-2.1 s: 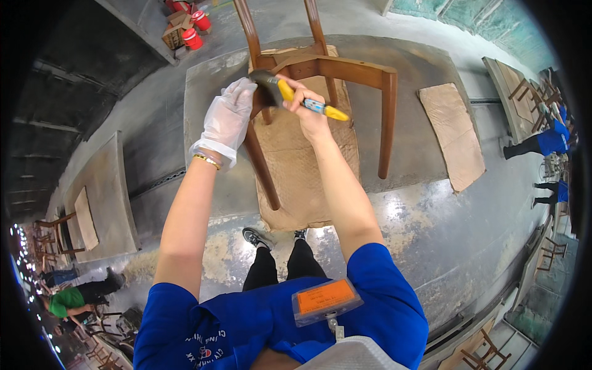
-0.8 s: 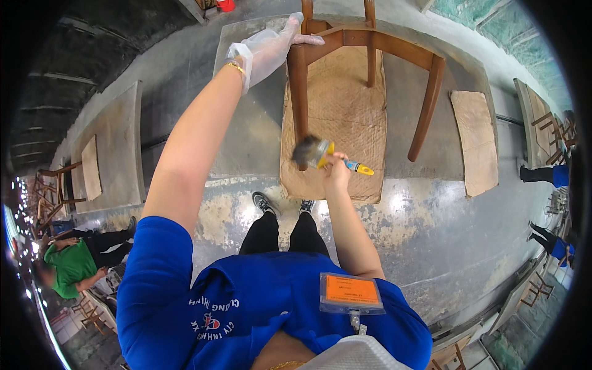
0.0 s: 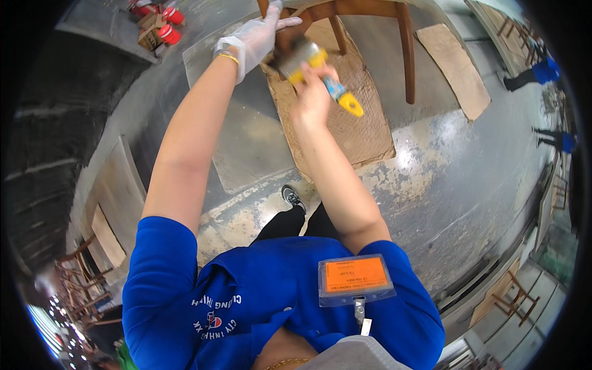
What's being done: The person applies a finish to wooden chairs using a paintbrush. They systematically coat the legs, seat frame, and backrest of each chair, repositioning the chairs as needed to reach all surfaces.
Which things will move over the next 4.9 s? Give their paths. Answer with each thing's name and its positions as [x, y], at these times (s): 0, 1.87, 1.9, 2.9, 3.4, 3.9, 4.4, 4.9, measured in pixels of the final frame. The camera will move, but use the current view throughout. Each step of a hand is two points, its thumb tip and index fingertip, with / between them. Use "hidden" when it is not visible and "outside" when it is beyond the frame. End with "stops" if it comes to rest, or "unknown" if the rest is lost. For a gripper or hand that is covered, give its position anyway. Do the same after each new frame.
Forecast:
brown wooden chair frame: [319, 13] [328, 7] [329, 8] [366, 12] [359, 39] [317, 52] [325, 47] [332, 45]
yellow-handled paintbrush: [313, 72] [350, 132] [353, 145] [416, 160] [432, 171] [430, 164] [427, 159] [437, 139]
left hand: [284, 8]/[298, 20] outside/[316, 11] outside/[318, 10] [355, 48]/[352, 56] [364, 76]/[365, 77] [356, 62]/[358, 65] [312, 73]/[290, 84] [313, 72]/[307, 83]
right hand: [303, 70]/[313, 78] [353, 119]/[357, 121] [355, 136]/[360, 138] [414, 158]/[417, 154] [429, 169]/[435, 167] [428, 162]/[433, 159] [426, 155]/[431, 155] [435, 137]/[443, 137]

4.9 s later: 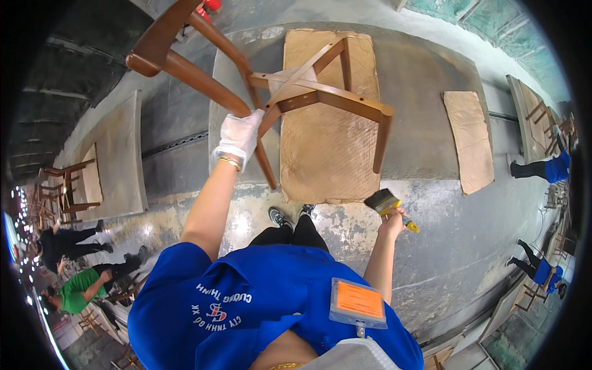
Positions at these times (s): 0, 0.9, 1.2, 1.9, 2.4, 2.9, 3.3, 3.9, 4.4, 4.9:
brown wooden chair frame: [294, 89] [289, 71] [295, 70] [297, 71] [300, 73] [301, 74] [305, 73] stops
yellow-handled paintbrush: [391, 209] [388, 104] [390, 165] [391, 136] [398, 117] [405, 134] [373, 127] [340, 108] [329, 114] [334, 103]
left hand: [262, 114]/[258, 122] [249, 83]/[240, 79] [249, 87]/[242, 81] [252, 86]/[250, 83] [257, 87]/[250, 81] [264, 87]/[254, 82] [268, 87]/[263, 85] [277, 90]/[269, 82] [279, 80]/[278, 76] [277, 76]/[280, 77]
right hand: [390, 207]/[398, 210] [377, 109]/[383, 120] [387, 161]/[386, 160] [381, 138]/[381, 148] [389, 116]/[393, 125] [394, 135]/[391, 142] [365, 134]/[362, 140] [337, 116]/[334, 117] [325, 117]/[325, 120] [329, 108]/[331, 115]

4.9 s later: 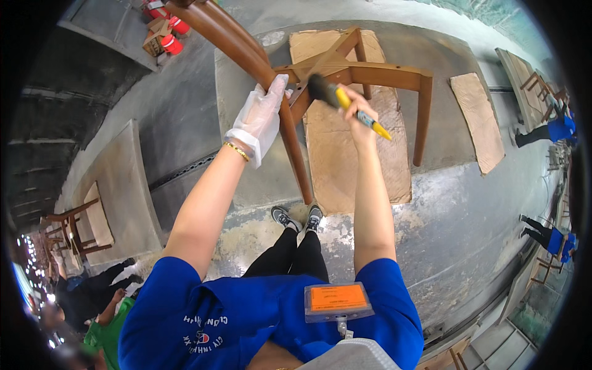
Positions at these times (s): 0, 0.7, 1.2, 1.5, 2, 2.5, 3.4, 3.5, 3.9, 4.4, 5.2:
brown wooden chair frame: [319, 72] [329, 75] [338, 73] [344, 71] [349, 65] [348, 66] [364, 75] [367, 75] [368, 75] [374, 80] [399, 56]
yellow-handled paintbrush: [346, 104] [338, 123] [340, 107] [349, 122] [336, 96] [321, 48] [346, 202] [346, 186] [347, 197] [378, 192] [451, 205]
left hand: [286, 78]/[285, 81] [295, 77]/[294, 85] [304, 74]/[305, 88] [302, 57]/[309, 68] [275, 21]/[289, 33] [240, 12]/[285, 13] [319, 27]/[321, 26] [322, 29]/[325, 29] [331, 37]/[335, 37] [363, 80]/[359, 80] [435, 70]/[435, 71]
right hand: [341, 111]/[346, 118] [328, 131]/[340, 132] [343, 111]/[346, 118] [349, 127]/[362, 135] [326, 106]/[337, 114] [302, 45]/[318, 49] [345, 196]/[344, 196] [345, 179]/[343, 180] [355, 181]/[353, 181] [377, 185]/[384, 186] [449, 203]/[456, 203]

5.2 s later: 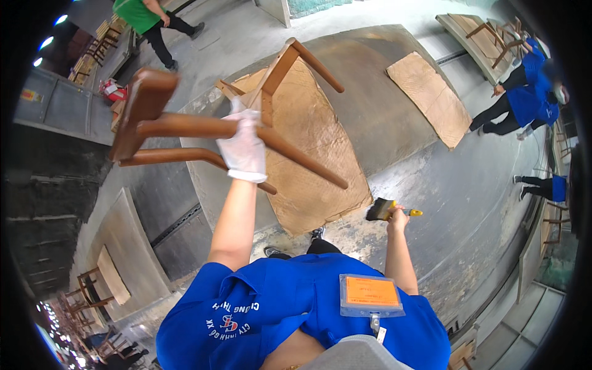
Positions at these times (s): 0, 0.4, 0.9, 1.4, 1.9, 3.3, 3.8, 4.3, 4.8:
brown wooden chair frame: [254, 104] [292, 106] [299, 102] [315, 101] [315, 101] [315, 101] [315, 101] [322, 100] [319, 110]
yellow-handled paintbrush: [392, 211] [396, 210] [427, 165] [359, 158] [324, 151] [390, 140] [369, 145] [398, 216] [404, 205]
left hand: [250, 116]/[250, 117] [344, 122]/[338, 119] [352, 132]/[341, 119] [228, 237]/[225, 232] [217, 254]/[212, 250] [223, 240]/[221, 235] [259, 194]/[248, 183] [303, 109]/[301, 114] [298, 97]/[296, 105]
right hand: [389, 209]/[398, 206] [391, 210]/[400, 210] [405, 168]/[410, 182] [326, 161]/[325, 172] [292, 150]/[291, 162] [389, 141]/[398, 150] [367, 144]/[376, 148] [395, 214]/[404, 214] [400, 204]/[410, 206]

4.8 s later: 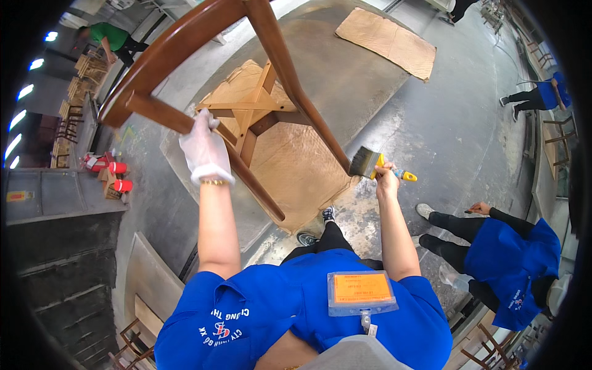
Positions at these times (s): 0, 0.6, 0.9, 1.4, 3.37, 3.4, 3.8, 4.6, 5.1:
brown wooden chair frame: [252, 111] [240, 96] [241, 84] [250, 77] [266, 69] [265, 69] [268, 59] [276, 61] [275, 64]
yellow-handled paintbrush: [380, 167] [350, 138] [319, 88] [353, 127] [239, 56] [236, 66] [274, 169] [296, 48] [353, 77]
left hand: [208, 115]/[213, 122] [191, 70]/[193, 74] [198, 75]/[210, 86] [195, 79]/[216, 86] [197, 74]/[228, 71] [196, 76]/[228, 71] [198, 66]/[231, 61] [236, 62]/[244, 59] [247, 58]/[255, 68]
right hand: [376, 167]/[386, 166] [348, 132]/[354, 132] [316, 82]/[321, 82] [355, 111]/[354, 112] [246, 67]/[247, 67] [242, 73]/[242, 73] [281, 161]/[279, 163] [290, 63]/[292, 64] [348, 83]/[358, 87]

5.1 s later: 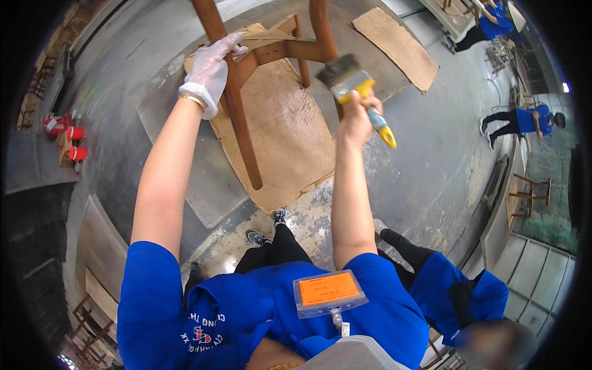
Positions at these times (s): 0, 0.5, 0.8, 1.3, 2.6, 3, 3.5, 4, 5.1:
brown wooden chair frame: [264, 46] [267, 50] [262, 48] [264, 56] [286, 47] [286, 47] [286, 47] hidden hidden
yellow-handled paintbrush: [359, 94] [358, 115] [382, 175] [373, 229] [291, 94] [288, 155] [232, 197] [189, 234] outside
left hand: [236, 37]/[241, 51] [253, 54]/[251, 61] [254, 60]/[252, 65] [260, 86]/[255, 85] [212, 290]/[213, 288] [204, 302]/[205, 300] [240, 321]/[244, 320] [239, 326]/[242, 325] outside
right hand: [349, 99]/[360, 108] [351, 119]/[360, 126] [378, 174]/[385, 178] [374, 224]/[377, 223] [287, 97]/[295, 102] [284, 149]/[291, 144] [225, 214]/[227, 209] [197, 237]/[199, 237] outside

